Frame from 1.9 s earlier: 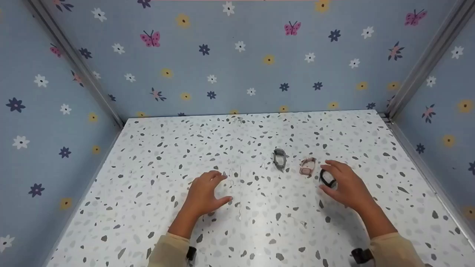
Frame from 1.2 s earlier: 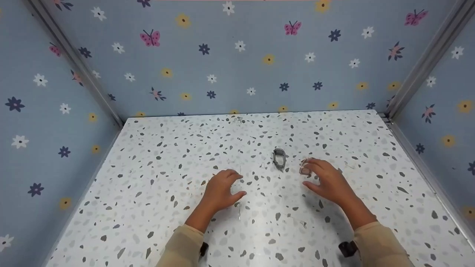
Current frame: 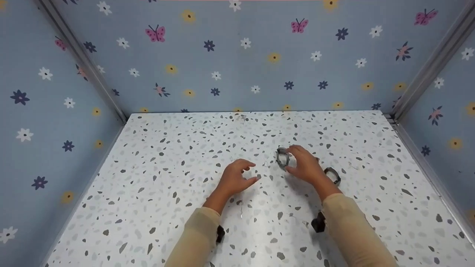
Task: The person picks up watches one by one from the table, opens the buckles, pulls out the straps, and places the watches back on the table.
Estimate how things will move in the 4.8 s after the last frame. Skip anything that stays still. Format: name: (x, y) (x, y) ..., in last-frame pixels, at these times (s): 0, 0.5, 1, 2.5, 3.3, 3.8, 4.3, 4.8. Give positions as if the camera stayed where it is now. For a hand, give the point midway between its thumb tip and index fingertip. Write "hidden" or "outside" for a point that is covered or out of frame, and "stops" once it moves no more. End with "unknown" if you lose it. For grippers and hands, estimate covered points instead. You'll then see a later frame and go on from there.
gray-blue strap watch: (283, 158) (282, 158) (282, 158) (280, 165) (274, 179) stops
left hand: (251, 168) (252, 167) (250, 166) (245, 168) (262, 174) stops
right hand: (280, 156) (276, 155) (276, 155) (276, 163) (273, 172) stops

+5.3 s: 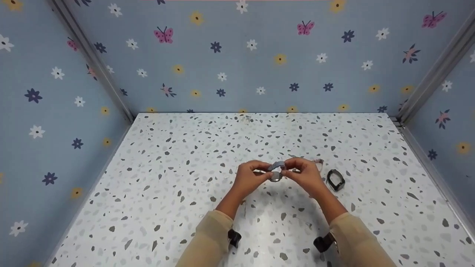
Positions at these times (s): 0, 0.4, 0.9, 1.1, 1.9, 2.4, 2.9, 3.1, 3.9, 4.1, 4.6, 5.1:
left hand: (267, 166) (269, 165) (267, 167) (266, 169) (266, 173) (264, 174) (265, 175) (266, 176) (267, 174) (265, 173) stops

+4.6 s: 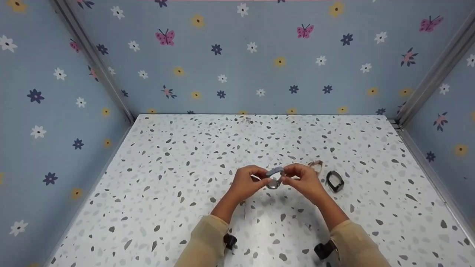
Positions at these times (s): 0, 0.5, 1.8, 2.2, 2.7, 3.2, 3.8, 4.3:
right hand: (277, 172) (278, 167) (274, 174) (275, 174) (277, 172) (274, 171) (274, 167) (273, 162)

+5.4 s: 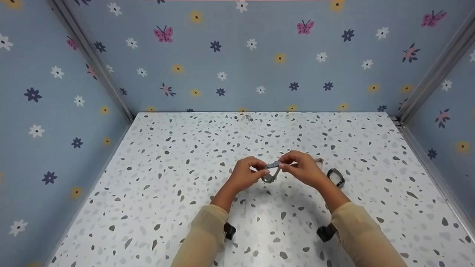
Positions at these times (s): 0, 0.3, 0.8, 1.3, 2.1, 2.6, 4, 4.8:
right hand: (274, 161) (274, 160) (275, 158) (274, 161) (275, 158) (276, 159) (283, 154) (281, 155)

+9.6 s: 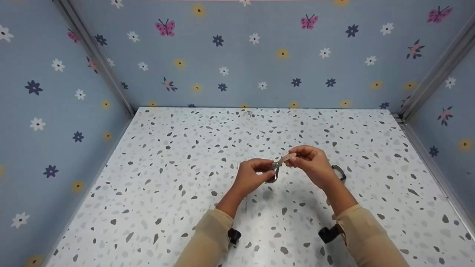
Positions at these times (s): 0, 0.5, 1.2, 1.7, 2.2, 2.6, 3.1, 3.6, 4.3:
left hand: (269, 164) (269, 165) (268, 163) (268, 163) (269, 163) (268, 162) (268, 161) (269, 159) (266, 154)
right hand: (285, 153) (285, 153) (283, 155) (282, 155) (279, 157) (275, 160) (276, 163) (270, 171) (266, 172)

